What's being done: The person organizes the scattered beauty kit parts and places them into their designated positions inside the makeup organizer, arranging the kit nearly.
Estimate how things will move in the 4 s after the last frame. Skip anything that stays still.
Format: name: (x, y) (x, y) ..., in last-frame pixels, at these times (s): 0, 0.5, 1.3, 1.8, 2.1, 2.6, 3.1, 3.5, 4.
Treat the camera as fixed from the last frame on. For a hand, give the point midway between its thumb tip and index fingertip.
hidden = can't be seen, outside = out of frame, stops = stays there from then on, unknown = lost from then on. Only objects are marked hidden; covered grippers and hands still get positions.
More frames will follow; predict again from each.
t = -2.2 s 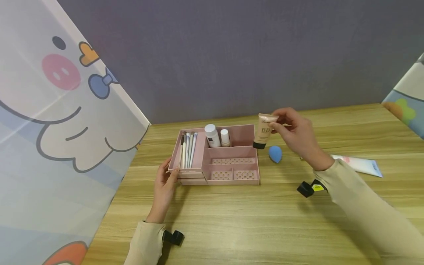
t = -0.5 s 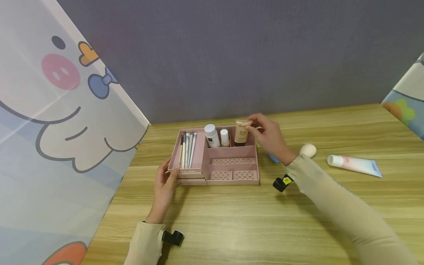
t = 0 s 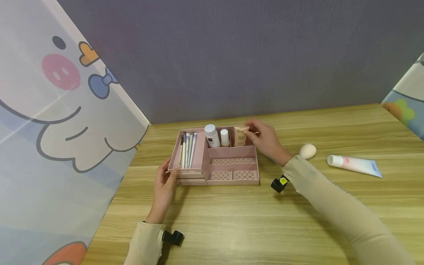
right hand: (245, 130) (241, 135) (240, 136) (247, 129) (256, 129) (272, 130) (286, 133) (300, 137) (319, 140)

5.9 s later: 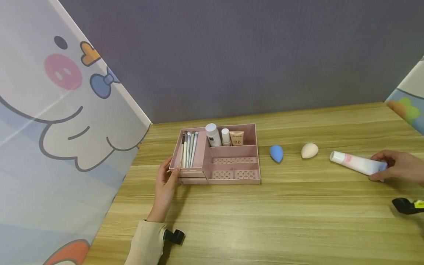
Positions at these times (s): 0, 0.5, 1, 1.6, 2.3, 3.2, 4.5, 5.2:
white tube with blue end and pink band: hidden (355, 162) (351, 155) (338, 146) (325, 144) (318, 144) (286, 141) (270, 137)

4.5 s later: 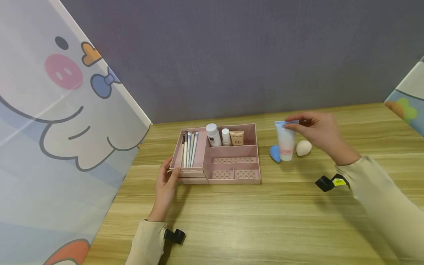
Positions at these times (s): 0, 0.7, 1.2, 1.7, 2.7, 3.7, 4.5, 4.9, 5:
white tube with blue end and pink band: (286, 140) (270, 136) (259, 132) (253, 129) (251, 130) (249, 136) stops
right hand: (289, 123) (273, 120) (261, 117) (255, 114) (253, 119) (251, 128) (249, 134) (253, 133) (254, 132)

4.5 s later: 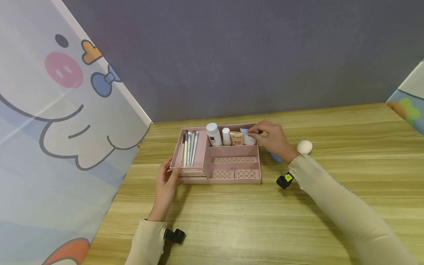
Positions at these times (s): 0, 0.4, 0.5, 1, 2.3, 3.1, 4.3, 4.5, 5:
blue makeup sponge: (276, 158) (276, 158) (276, 158) (276, 158) (278, 153) (278, 154) (278, 149) (277, 149) (272, 150)
right hand: (249, 134) (253, 133) (255, 132) (267, 128) (278, 155) (278, 157) (280, 152) (278, 151) (273, 154)

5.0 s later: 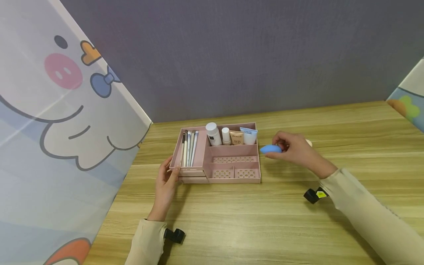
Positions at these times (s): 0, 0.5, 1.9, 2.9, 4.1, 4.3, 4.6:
blue makeup sponge: (271, 149) (261, 155) (234, 167) (224, 170) stops
right hand: (273, 153) (264, 158) (234, 170) (222, 173) (230, 172) (235, 170) (243, 169)

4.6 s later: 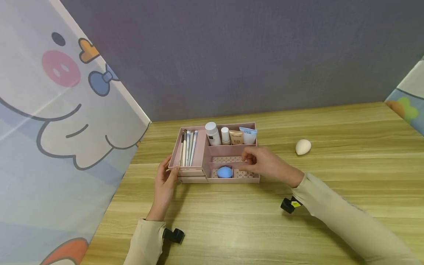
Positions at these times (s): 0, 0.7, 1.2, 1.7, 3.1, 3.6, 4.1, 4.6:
right hand: (243, 169) (261, 165) (272, 162) (284, 159) (308, 151) stops

